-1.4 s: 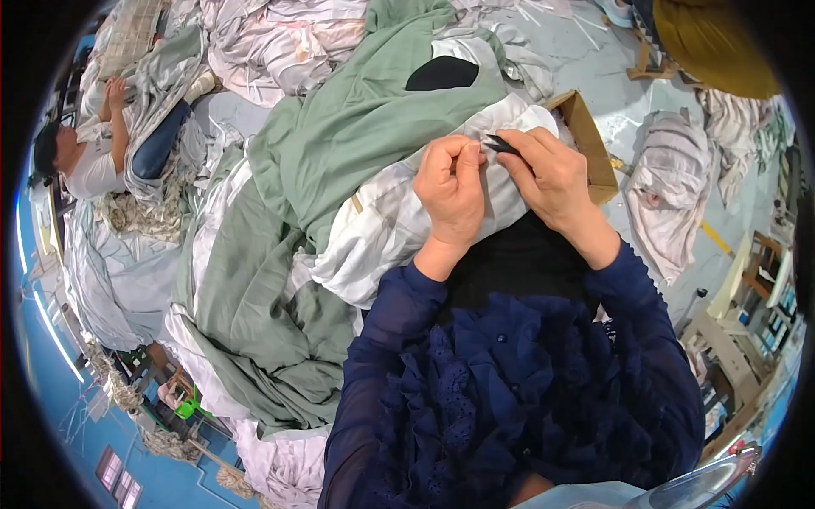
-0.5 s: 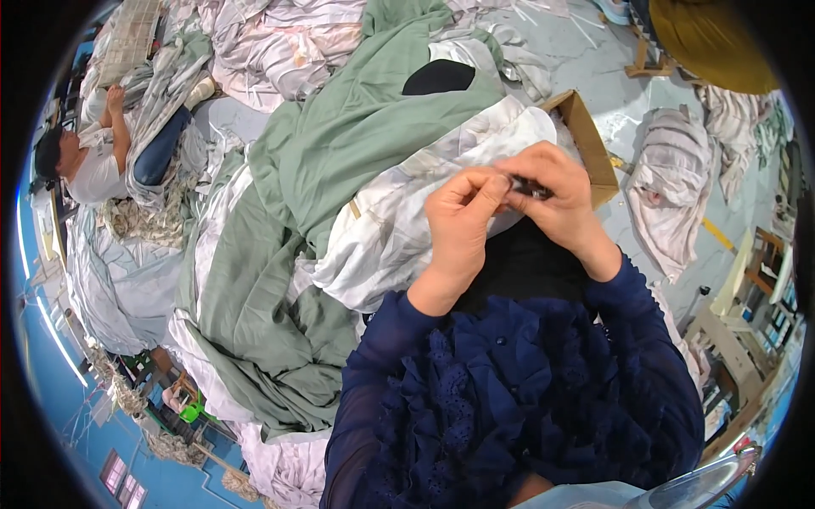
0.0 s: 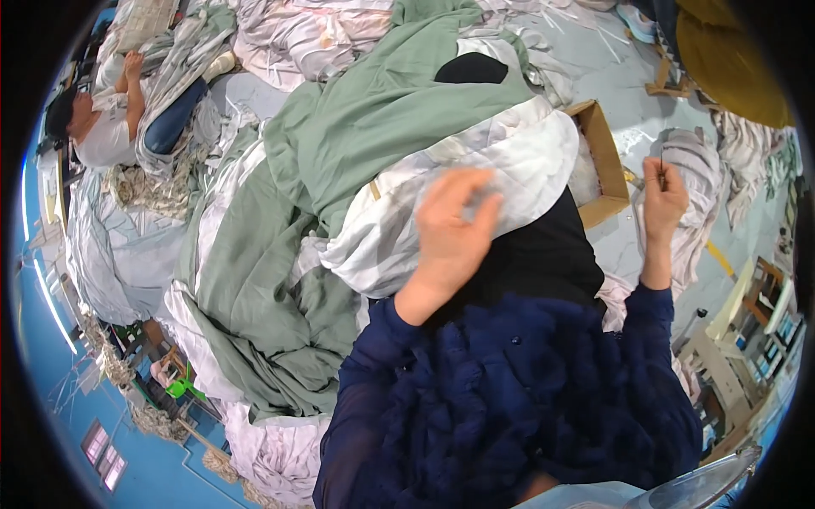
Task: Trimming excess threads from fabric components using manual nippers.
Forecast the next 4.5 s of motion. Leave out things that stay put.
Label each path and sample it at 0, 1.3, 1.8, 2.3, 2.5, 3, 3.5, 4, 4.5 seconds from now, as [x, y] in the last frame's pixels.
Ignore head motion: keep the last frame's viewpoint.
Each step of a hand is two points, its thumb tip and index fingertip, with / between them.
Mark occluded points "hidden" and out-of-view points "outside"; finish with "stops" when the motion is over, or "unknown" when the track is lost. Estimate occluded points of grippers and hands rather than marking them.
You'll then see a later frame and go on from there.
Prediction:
black thread nippers: [662, 173] [482, 164] [573, 111] [636, 168] [557, 157] [503, 153] [623, 150] [510, 150] [524, 145]
green and white fabric cover: [388, 159] [373, 167] [374, 169] [376, 169] [377, 164] stops
left hand: [496, 203]/[485, 173] [452, 154]/[453, 158] [453, 154]/[452, 161] [459, 154]/[461, 148] [466, 162]/[470, 158] [468, 164]/[475, 158] [469, 159]/[476, 154] [478, 151]/[484, 154] [474, 153]/[481, 154]
right hand: [646, 168]/[650, 160] [467, 166]/[472, 152] [553, 121]/[561, 123] [628, 160]/[639, 147] [544, 162]/[544, 139] [488, 153]/[493, 146] [612, 149]/[618, 137] [491, 154]/[495, 142] [503, 151]/[509, 156]

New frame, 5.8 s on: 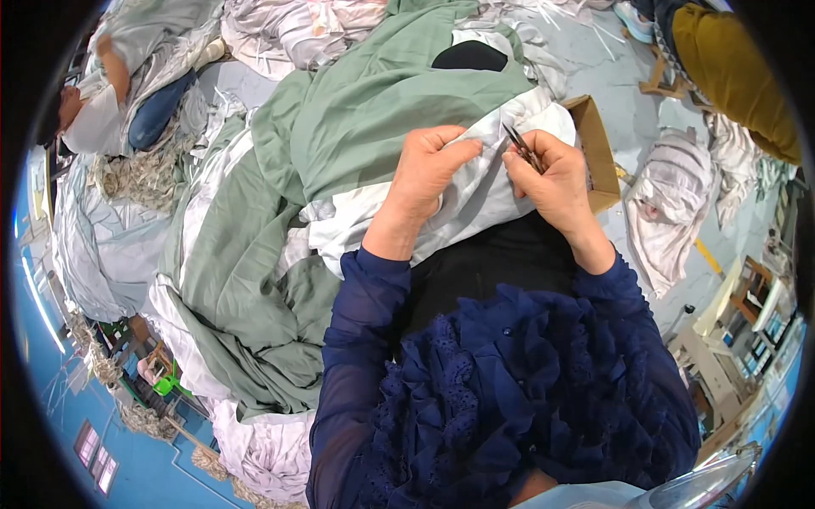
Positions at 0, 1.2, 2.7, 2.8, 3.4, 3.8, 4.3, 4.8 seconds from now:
black thread nippers: [525, 150] [542, 138] [562, 103] [567, 107] [481, 102] [630, 90] [639, 62] [643, 43]
green and white fabric cover: [382, 150] [376, 150] [373, 121] [370, 123] [312, 144] [361, 144] [422, 236] [382, 130]
left hand: [478, 146]/[488, 147] [487, 177]/[484, 169] [379, 163]/[383, 159] [381, 161]/[385, 157] [385, 177]/[390, 168] [421, 208]/[385, 205] [339, 364]/[332, 347] [456, 179]/[444, 144]
right hand: [504, 158]/[508, 159] [517, 153]/[512, 134] [548, 100]/[548, 93] [550, 98]/[551, 93] [466, 124]/[465, 116] [603, 96]/[613, 103] [776, 205]/[771, 196] [622, 42]/[625, 50]

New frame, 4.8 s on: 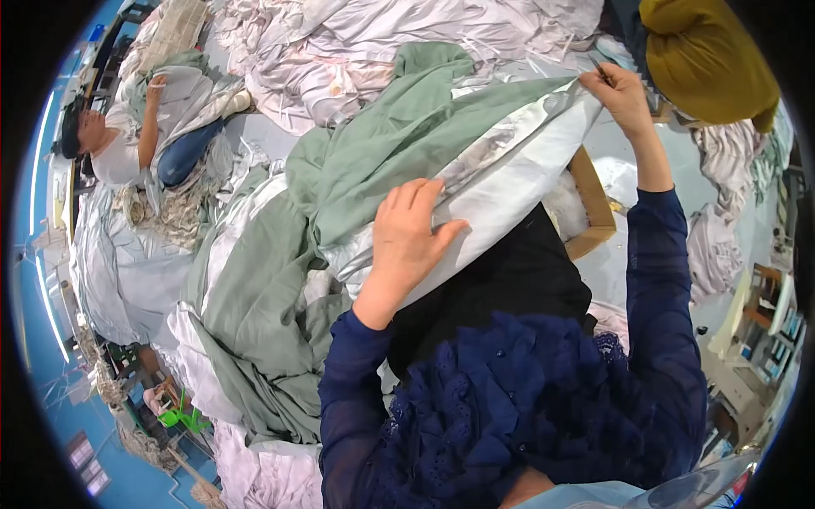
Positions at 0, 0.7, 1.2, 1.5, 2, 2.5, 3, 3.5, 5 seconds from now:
black thread nippers: [604, 74] [590, 84] [566, 97] [532, 130] [561, 123] [547, 119] [608, 187] [597, 174] hidden
green and white fabric cover: [388, 176] [400, 164] [398, 156] [393, 158] [391, 157] [388, 158] stops
left hand: [449, 213]/[437, 184] [397, 143]/[388, 150] [396, 182]/[399, 195] [394, 184]/[398, 195] [389, 184]/[393, 196] [390, 181]/[395, 193] [386, 180]/[391, 190] [382, 184]/[387, 194] [376, 191]/[382, 198]
right hand: [585, 78]/[589, 85] [572, 88]/[578, 97] [551, 98]/[554, 91] [512, 136]/[512, 117] [534, 126]/[537, 129] [522, 126]/[529, 133] [611, 192]/[611, 187] [586, 182]/[591, 162] [591, 178]/[590, 169]

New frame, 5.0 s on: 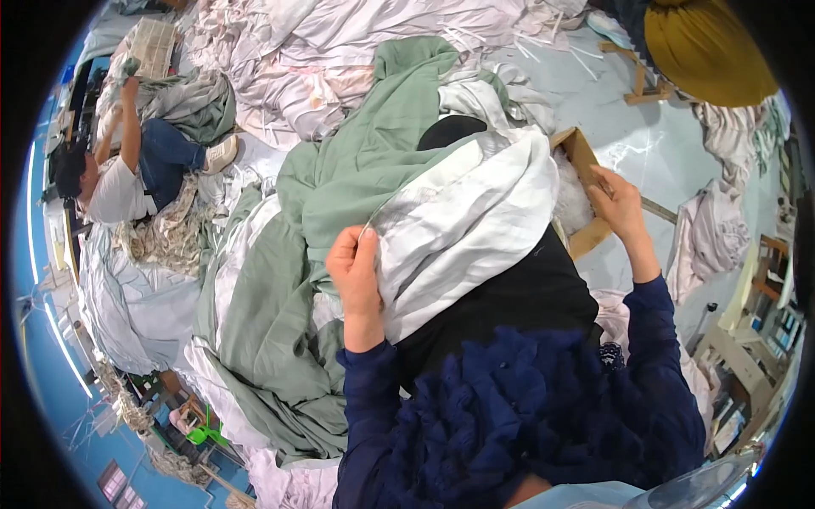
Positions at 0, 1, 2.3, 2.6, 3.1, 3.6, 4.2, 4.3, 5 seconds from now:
black thread nippers: hidden [586, 145] hidden [448, 171] [432, 182] [456, 161] [611, 193] [599, 179] [460, 212]
green and white fabric cover: [372, 197] [374, 208] [337, 229] [325, 233] [317, 240] [319, 243] [315, 249] [316, 253] [326, 262]
left hand: [368, 231]/[376, 237] [360, 255]/[364, 261] [391, 176]/[391, 195] [392, 176]/[395, 192] [391, 179]/[394, 196] [396, 188]/[400, 199] [376, 196]/[382, 204] [378, 201]/[384, 209] [409, 214]/[412, 220]
right hand: [594, 182]/[592, 172] [567, 144]/[568, 140] [527, 115]/[519, 103] [440, 179]/[422, 154] [431, 183]/[420, 178] [443, 177]/[449, 181] [603, 186]/[600, 172] [582, 185]/[579, 163] [438, 225]/[446, 222]

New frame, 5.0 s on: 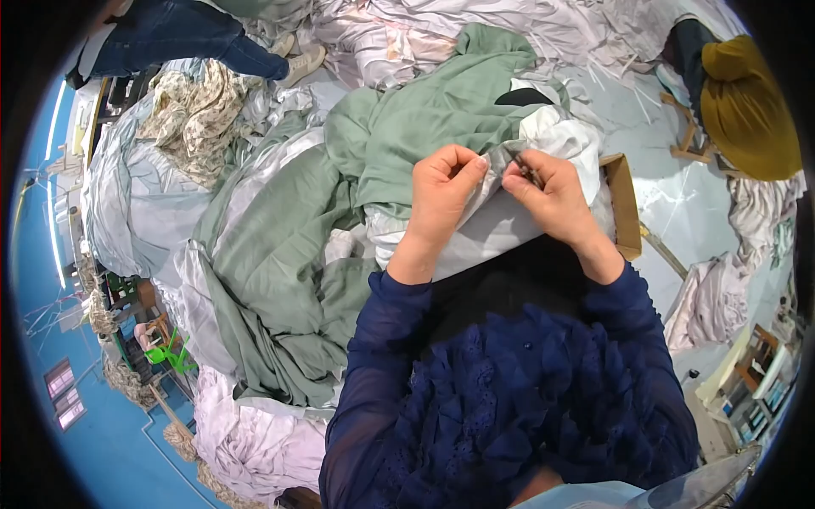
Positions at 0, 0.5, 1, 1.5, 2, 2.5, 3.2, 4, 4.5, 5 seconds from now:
black thread nippers: [530, 173] [544, 183] [519, 182] [504, 184] [503, 186] [536, 186] [522, 177] [507, 169] [526, 161] [518, 144]
green and white fabric cover: [388, 176] [393, 186] [392, 190] [392, 187] [392, 187] [392, 187] [384, 178] [376, 188] [368, 194] [367, 195]
left hand: [482, 160]/[482, 167] [506, 186]/[510, 200] [483, 181]/[490, 189] [489, 194]/[488, 200] [488, 194]/[492, 200] [507, 206]/[511, 211] [473, 128]/[470, 132] [464, 164]/[465, 170] stops
right hand: [507, 178]/[514, 179] [518, 189]/[523, 192] [526, 189]/[513, 198] [511, 187]/[502, 205] [511, 188]/[502, 199] [511, 203]/[507, 198] [645, 219]/[650, 208] [483, 172]/[487, 171] [498, 162]/[503, 169] [496, 150]/[501, 155]

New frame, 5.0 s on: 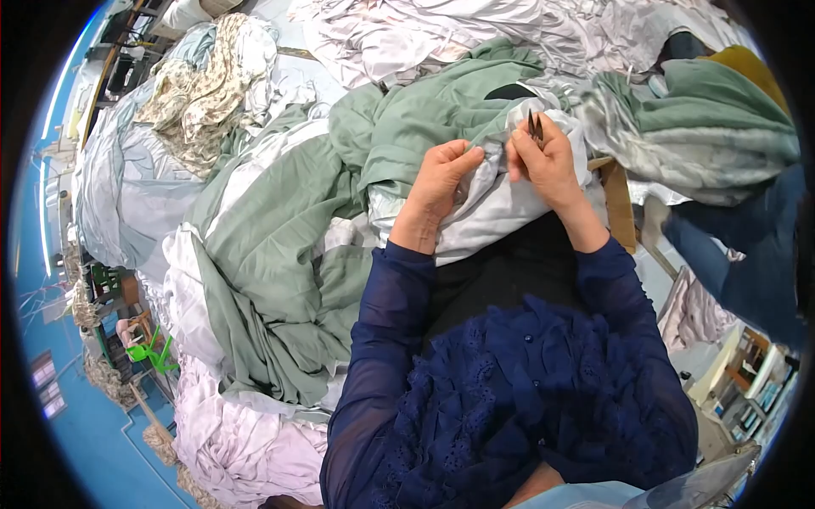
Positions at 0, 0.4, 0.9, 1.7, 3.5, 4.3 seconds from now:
black thread nippers: [536, 130] [521, 154] [522, 155] [633, 195] [543, 161] [530, 174]
left hand: [480, 151]/[479, 158] [478, 151]/[474, 159] [479, 149]/[476, 159] [478, 150]/[478, 158] [489, 167]/[487, 173] [489, 168]/[486, 169]
right hand: [515, 134]/[520, 140] [504, 162]/[509, 151] [500, 148]/[500, 151] [625, 193]/[626, 195] [518, 172]/[523, 179] [513, 178]/[519, 173]

